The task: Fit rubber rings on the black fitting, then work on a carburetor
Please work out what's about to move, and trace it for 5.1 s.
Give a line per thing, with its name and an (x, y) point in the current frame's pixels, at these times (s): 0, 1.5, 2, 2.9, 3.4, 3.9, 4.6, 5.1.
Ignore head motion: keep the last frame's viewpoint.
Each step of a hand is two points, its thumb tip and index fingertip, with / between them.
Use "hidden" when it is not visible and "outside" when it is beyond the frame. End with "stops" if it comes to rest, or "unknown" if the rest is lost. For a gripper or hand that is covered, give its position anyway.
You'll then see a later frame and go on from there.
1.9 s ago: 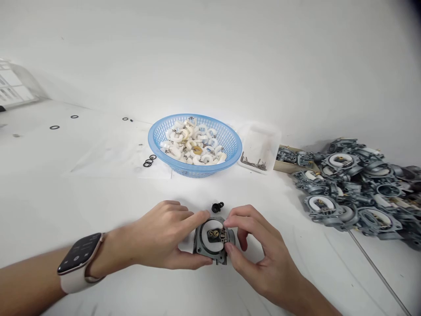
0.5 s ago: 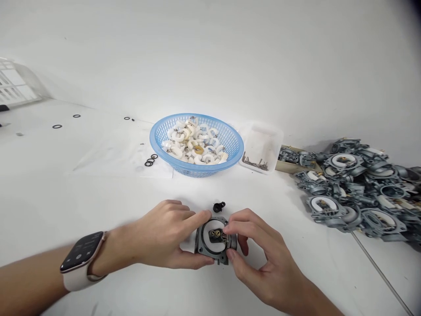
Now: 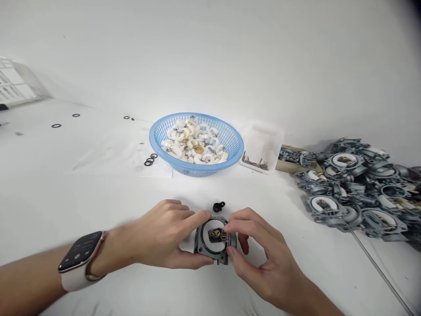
left hand: (213, 257)/(210, 220) (205, 253)/(213, 221) unknown

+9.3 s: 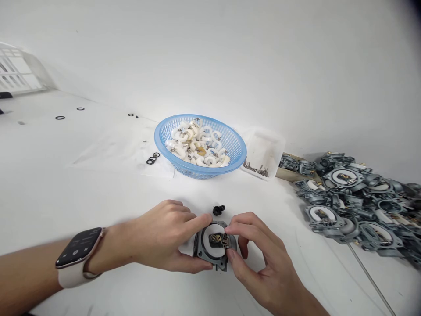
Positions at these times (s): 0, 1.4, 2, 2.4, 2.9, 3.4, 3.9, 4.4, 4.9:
right hand: (235, 246)/(225, 235) (237, 255)/(228, 238) (235, 249)/(226, 234) (237, 253)/(226, 236) (234, 249)/(227, 232) (235, 256)/(226, 237) (235, 254)/(227, 237) (235, 251)/(227, 233) (234, 257)/(225, 237)

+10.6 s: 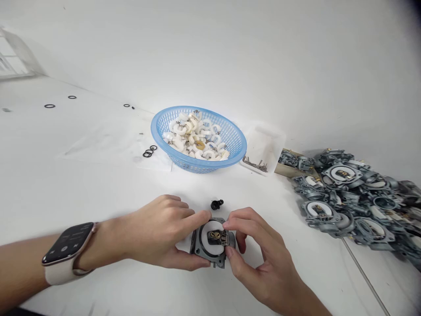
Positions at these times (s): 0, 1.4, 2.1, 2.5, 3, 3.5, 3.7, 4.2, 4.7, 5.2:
right hand: (232, 244)/(224, 230) (233, 252)/(223, 234) (234, 247)/(224, 231) (235, 247)/(224, 230) (234, 254)/(222, 239) (235, 247)/(225, 233) (235, 254)/(223, 237) (233, 247)/(225, 231) stops

